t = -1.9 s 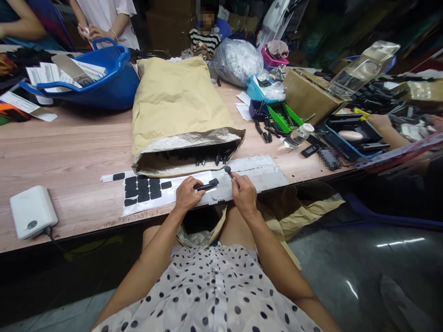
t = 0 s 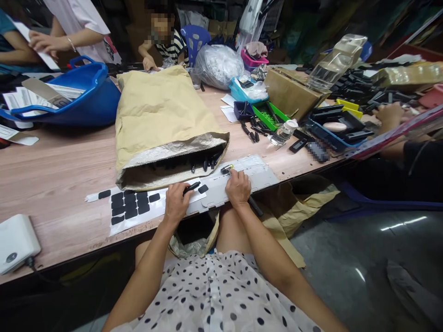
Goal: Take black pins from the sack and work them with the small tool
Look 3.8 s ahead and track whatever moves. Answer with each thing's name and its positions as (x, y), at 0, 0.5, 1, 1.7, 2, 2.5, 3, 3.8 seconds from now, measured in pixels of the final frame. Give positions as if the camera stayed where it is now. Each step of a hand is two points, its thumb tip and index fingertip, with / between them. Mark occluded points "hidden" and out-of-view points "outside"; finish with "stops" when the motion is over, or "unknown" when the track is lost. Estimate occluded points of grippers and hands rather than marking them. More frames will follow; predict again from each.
small hand tool with dark head: (231, 171) (227, 181) (208, 194) (226, 180) (228, 174) (226, 173) stops
black pin: hidden hidden hidden hidden hidden hidden (193, 168) (195, 191)
left hand: (189, 188)/(190, 186) (192, 195)/(193, 193) (194, 193)/(195, 193) (194, 194)/(195, 193) (194, 195)/(195, 195) (196, 231)/(198, 231) (197, 167)/(193, 167) (192, 193)/(193, 190)
right hand: (232, 177)/(230, 171) (227, 184)/(222, 177) (210, 196)/(202, 190) (228, 183)/(222, 178) (231, 177)/(227, 172) (228, 177)/(226, 173) (228, 177)/(225, 173) (225, 179)/(221, 174)

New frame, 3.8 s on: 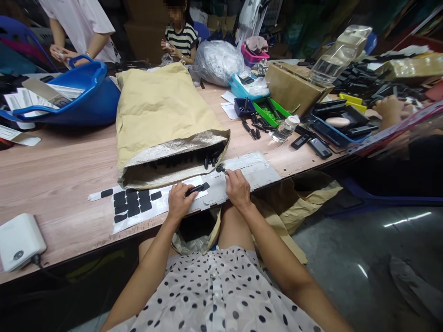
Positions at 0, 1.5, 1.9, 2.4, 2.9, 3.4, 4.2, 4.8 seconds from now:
small hand tool with dark head: (225, 172) (235, 166) (234, 166) (234, 165) (232, 165) (232, 165) (207, 189) (197, 193)
left hand: (194, 191)/(194, 188) (194, 192)/(196, 188) (193, 191)/(195, 190) (203, 228)/(207, 222) (206, 162)/(203, 164) (192, 192)/(194, 189) (194, 190)/(195, 187) (191, 191)/(192, 186)
right hand: (226, 176)/(221, 171) (237, 172)/(235, 167) (235, 172)/(234, 166) (234, 171)/(233, 166) (233, 171)/(231, 166) (233, 171)/(232, 166) (209, 192)/(202, 186) (201, 195)/(193, 189)

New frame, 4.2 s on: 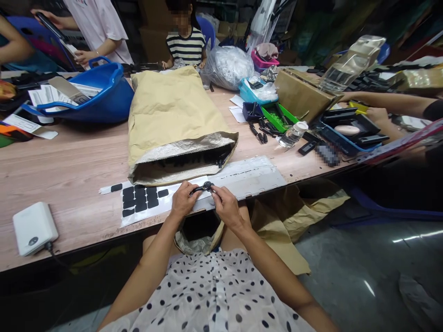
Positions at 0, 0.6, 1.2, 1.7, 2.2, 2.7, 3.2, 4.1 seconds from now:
small hand tool with dark head: (213, 190) (202, 194) (242, 170) (243, 166) (242, 166) (242, 165) (240, 166) (234, 172)
black pin: (199, 189) (194, 190) (201, 189) (207, 202) hidden hidden hidden hidden
left hand: (199, 191)/(200, 188) (196, 192)/(197, 186) (198, 192)/(199, 189) (203, 205)/(205, 203) (199, 227)/(198, 232) (212, 188)/(213, 187) (220, 158)/(220, 158) (199, 190)/(201, 186)
right hand: (214, 193)/(207, 186) (206, 196)/(198, 189) (244, 176)/(239, 170) (244, 172)/(241, 166) (244, 172)/(241, 166) (243, 172)/(241, 166) (242, 172)/(239, 167) (234, 176)/(229, 169)

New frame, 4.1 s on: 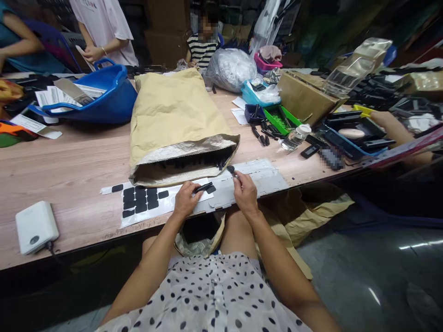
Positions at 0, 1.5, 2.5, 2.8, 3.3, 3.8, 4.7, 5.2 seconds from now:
small hand tool with dark head: (235, 174) (245, 168) (244, 167) (244, 169) (243, 169) (244, 169) (216, 185) (211, 190)
black pin: (203, 187) (203, 189) (211, 223) hidden hidden hidden hidden hidden
black pin: hidden hidden hidden hidden hidden (200, 180) (198, 191) (198, 191)
left hand: (200, 191)/(201, 188) (200, 193)/(201, 190) (212, 223)/(215, 220) (222, 166)/(224, 166) (214, 168)/(215, 169) (199, 183)/(202, 180) (197, 193)/(197, 190) (199, 191)/(200, 189)
right hand: (235, 178)/(230, 171) (246, 176)/(245, 170) (245, 175)/(243, 170) (244, 175)/(242, 170) (243, 175)/(242, 170) (244, 175)/(243, 170) (219, 190)/(212, 184) (214, 195)/(205, 188)

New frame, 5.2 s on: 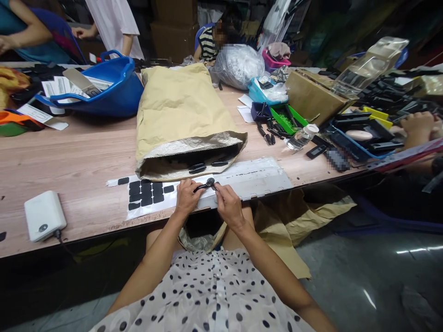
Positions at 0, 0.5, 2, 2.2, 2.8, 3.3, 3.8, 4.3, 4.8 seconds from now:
small hand tool with dark head: (215, 186) (217, 181) (243, 168) (242, 168) (242, 168) (235, 174) (214, 186) (220, 179) (249, 167)
black pin: (197, 171) (197, 171) (197, 171) (196, 167) (202, 183) stops
left hand: (202, 187)/(203, 185) (200, 190)/(202, 185) (206, 202)/(208, 199) (197, 170)/(197, 167) (200, 184)/(201, 183) (202, 187)/(202, 184) stops
right hand: (218, 191)/(209, 183) (221, 187)/(214, 179) (244, 175)/(241, 169) (243, 175)/(240, 169) (243, 175)/(241, 169) (238, 178)/(232, 171) (218, 188)/(210, 182) (224, 184)/(216, 177) (250, 173)/(247, 168)

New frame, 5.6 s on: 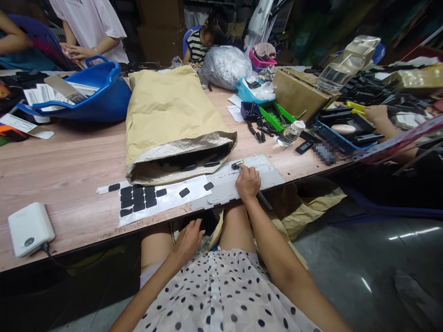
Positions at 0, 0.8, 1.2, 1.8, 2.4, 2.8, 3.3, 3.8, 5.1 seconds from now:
small hand tool with dark head: (241, 165) (240, 166) (233, 172) (210, 184) (225, 175) (243, 164) (241, 164) (241, 165) (211, 182)
black pin: (188, 167) (194, 173) (199, 186) (197, 186) (197, 187) (198, 188) hidden hidden hidden
black pin: (212, 164) (212, 164) (212, 164) (212, 164) (212, 164) (212, 164) (212, 164) (212, 163) (198, 184)
left hand: (203, 228)/(206, 224) (193, 177)/(193, 176) (196, 188)/(197, 184) (196, 188)/(197, 185) (196, 189)/(198, 186) (197, 192)/(198, 189) (202, 228)/(205, 224) (208, 167)/(210, 165) (198, 186)/(201, 182)
right hand: (242, 172)/(240, 167) (241, 172)/(238, 167) (235, 177)/(230, 170) (212, 188)/(205, 182) (228, 179)/(222, 173) (244, 171)/(241, 166) (243, 171)/(240, 166) (241, 172)/(239, 166) (213, 187)/(206, 181)

